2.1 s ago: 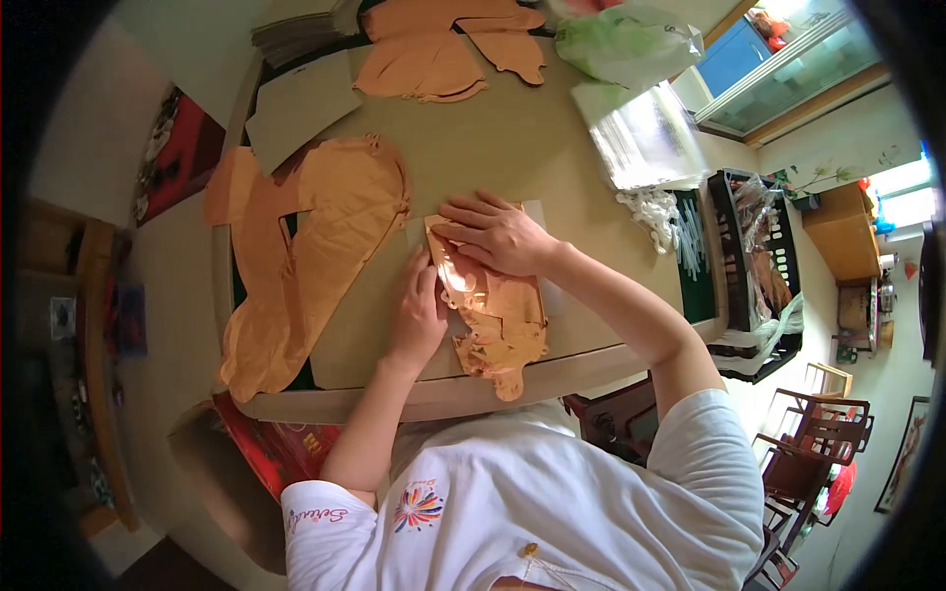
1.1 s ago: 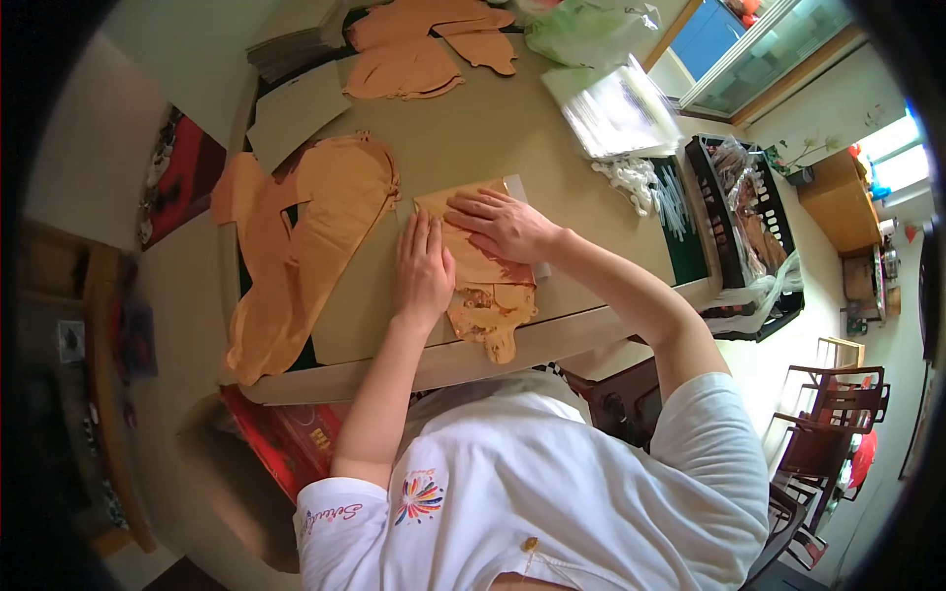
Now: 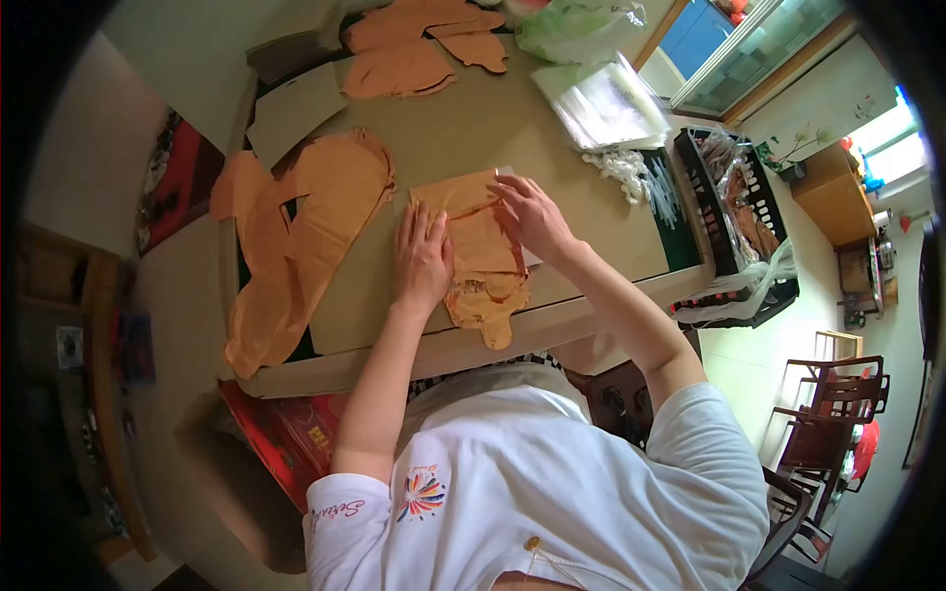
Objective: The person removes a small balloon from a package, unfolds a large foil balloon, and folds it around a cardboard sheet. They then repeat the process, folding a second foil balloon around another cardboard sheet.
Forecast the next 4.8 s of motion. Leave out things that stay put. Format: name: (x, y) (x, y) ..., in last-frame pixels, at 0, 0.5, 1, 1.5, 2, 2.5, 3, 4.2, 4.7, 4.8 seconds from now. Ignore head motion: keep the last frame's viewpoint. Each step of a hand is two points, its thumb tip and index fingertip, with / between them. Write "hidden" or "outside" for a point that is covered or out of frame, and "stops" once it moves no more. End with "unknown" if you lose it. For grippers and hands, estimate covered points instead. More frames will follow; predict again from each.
folded rose-gold foil balloon: (470, 241) (473, 239) (471, 239) (470, 219) (464, 217) (468, 215) (462, 187) (456, 174) stops
grey cardboard sheet with hang slot: (473, 226) (473, 226) (476, 225) (484, 218) (573, 258) (507, 302) (500, 266) (496, 275) stops
left hand: (447, 238)/(441, 212) (447, 238)/(442, 213) (446, 239)/(443, 212) (443, 222)/(436, 194) (437, 250)/(440, 226) (428, 174)/(420, 160) (451, 157)/(442, 153) (441, 208)/(449, 190) (441, 182)/(449, 169) (444, 180)/(450, 164)
right hand: (502, 209)/(496, 190) (554, 293)/(544, 270) (539, 239)/(536, 231) (533, 221)/(534, 209) (642, 263)/(638, 246) (579, 293)/(577, 280) (564, 273)/(564, 263) (483, 195)/(472, 169) (480, 192)/(467, 163) (481, 192)/(463, 162)

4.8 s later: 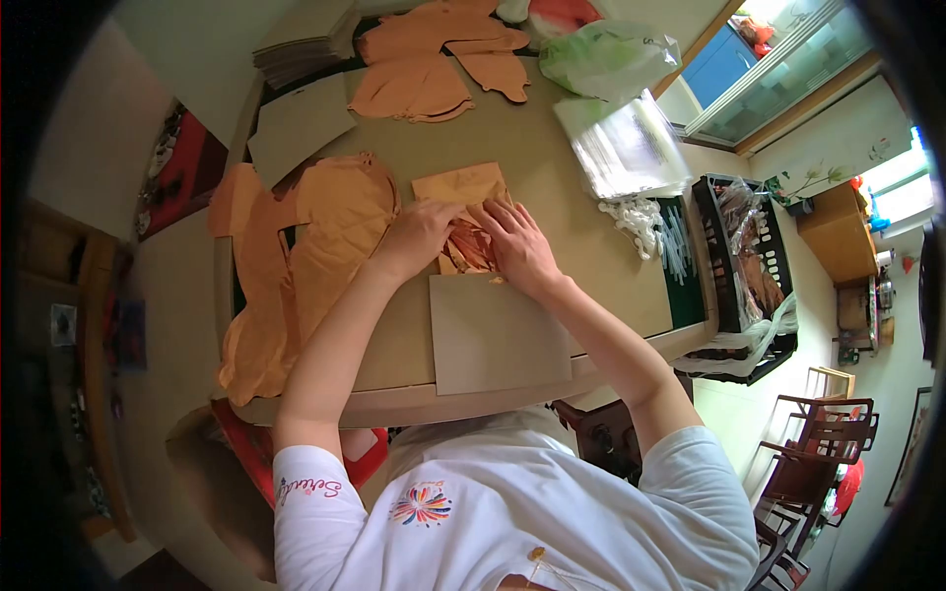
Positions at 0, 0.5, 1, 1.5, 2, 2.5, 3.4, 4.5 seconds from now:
left hand: (452, 225)/(460, 208) (414, 233)/(417, 223) (418, 247)/(429, 232) (418, 247)/(428, 235) (417, 228)/(416, 219) (408, 230)/(420, 219) (406, 222)/(416, 202) (424, 217)/(426, 201)

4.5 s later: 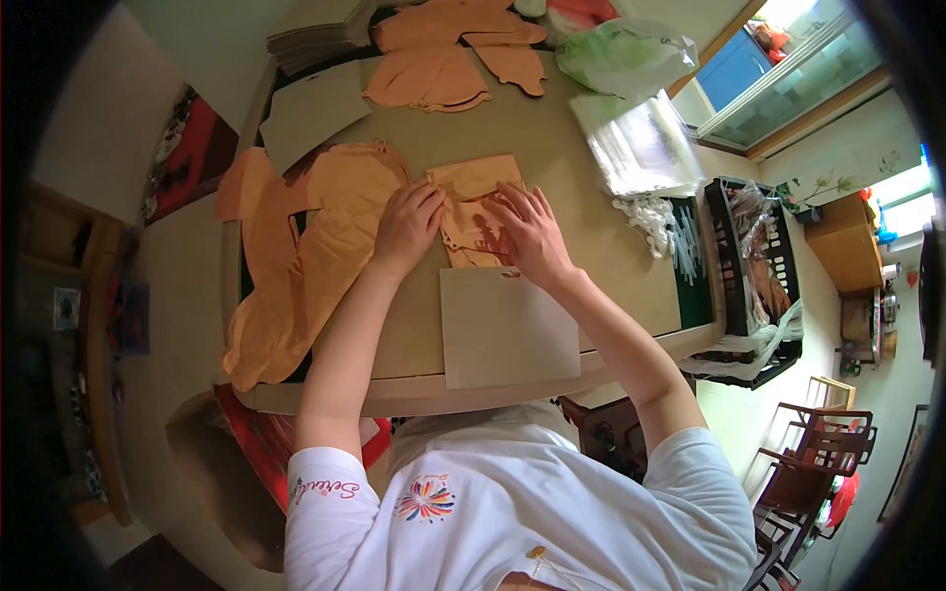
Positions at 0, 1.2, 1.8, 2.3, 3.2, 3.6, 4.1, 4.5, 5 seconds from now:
left hand: (438, 207)/(441, 190) (456, 242)/(443, 186) (456, 209)/(444, 177) (456, 209)/(444, 176) (457, 209)/(443, 176) (459, 208)/(443, 177) (461, 212)/(444, 177) stops
right hand: (496, 225)/(488, 203) (464, 202)/(463, 177) (466, 203)/(464, 176) (494, 184)/(496, 157) (525, 208)/(538, 214) (527, 205)/(531, 205) (525, 210)/(534, 205) (524, 197)/(530, 198) (522, 204)/(515, 191)

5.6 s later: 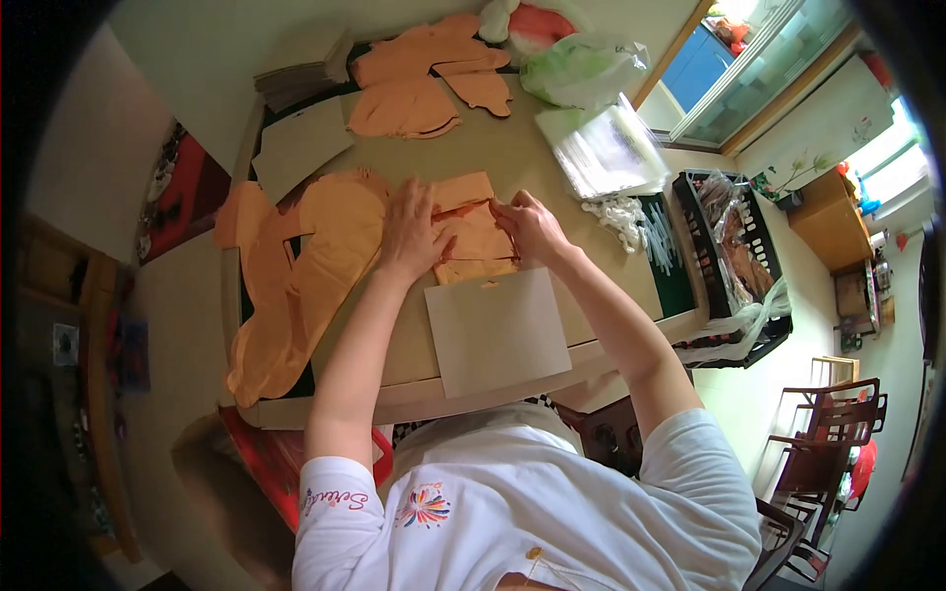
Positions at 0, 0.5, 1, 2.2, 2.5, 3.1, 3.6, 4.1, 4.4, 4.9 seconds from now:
grey cardboard sheet with hang slot: (497, 331) (497, 331) (497, 331) (497, 331) (497, 331) (497, 331) (497, 331) (488, 311) (483, 303) (492, 321)
left hand: (449, 218)/(432, 181) (482, 211)/(485, 185) (480, 212)/(484, 186) (479, 215)/(474, 185) (473, 203)/(460, 177) (447, 260)/(442, 233) (434, 272)/(437, 246) (428, 259)/(423, 222) (424, 262)/(428, 227) (427, 255)/(436, 241)
right hand: (499, 219)/(491, 205) (501, 220)/(492, 205) (520, 245)/(503, 229) (494, 196)/(486, 176) (489, 194)/(486, 175) (487, 193)/(486, 178) (528, 276)/(530, 246) (515, 259)/(510, 247) (478, 283)/(466, 260) (468, 260)/(456, 246)

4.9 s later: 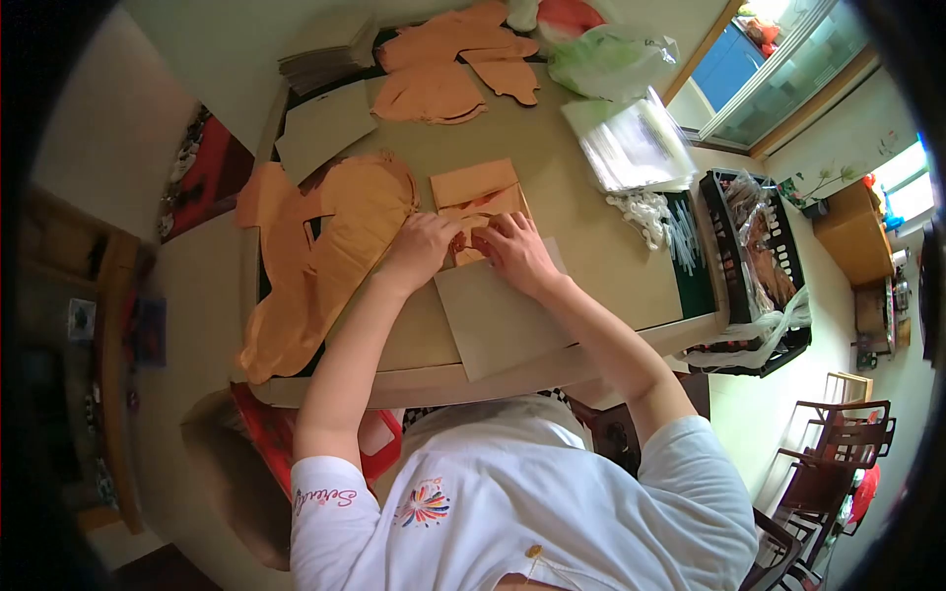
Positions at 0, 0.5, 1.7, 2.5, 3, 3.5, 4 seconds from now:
left hand: (447, 240)/(456, 227) (447, 243)/(456, 235) (452, 244)/(461, 224) (450, 218)/(442, 222) (441, 230)/(436, 226) (435, 241)/(446, 225) (441, 231)/(447, 224)

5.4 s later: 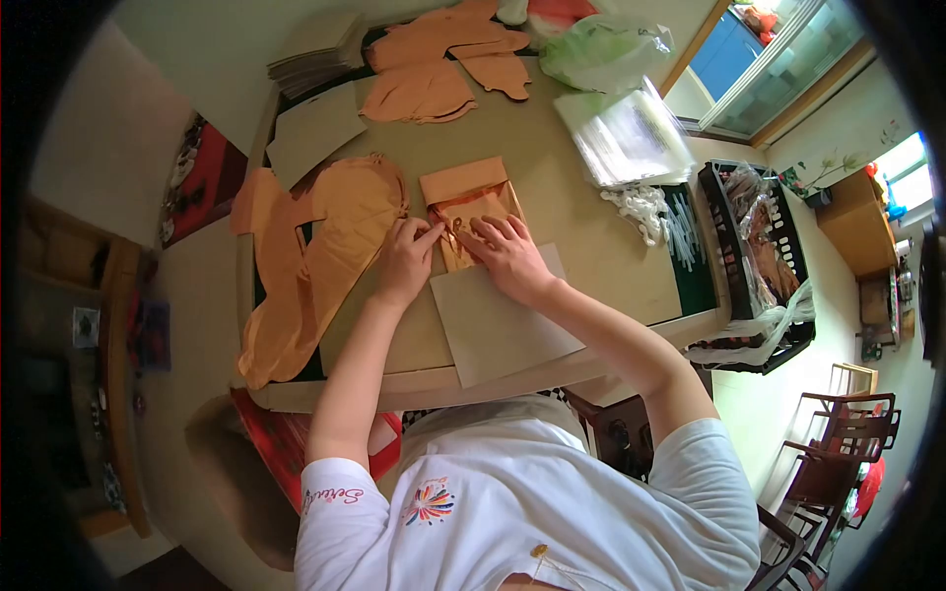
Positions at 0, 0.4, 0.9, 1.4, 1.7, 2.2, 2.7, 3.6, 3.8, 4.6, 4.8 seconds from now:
left hand: (427, 242)/(440, 226) (433, 232)/(439, 222) (439, 221)/(439, 213) (439, 224)/(436, 216) (438, 230)/(435, 224) (446, 228)/(443, 221) (444, 248)/(447, 229) (436, 223)/(425, 225) (435, 224)/(427, 231) (442, 219)/(433, 223) (445, 219)/(429, 220)
right hand: (481, 256)/(464, 232) (484, 258)/(464, 233) (485, 258)/(464, 234) (485, 257)/(464, 234) (485, 258)/(463, 234) (483, 257)/(463, 233) (484, 257)/(464, 234) (483, 256)/(459, 233) (483, 257)/(460, 234) (516, 288)/(499, 264) (482, 261)/(467, 237)

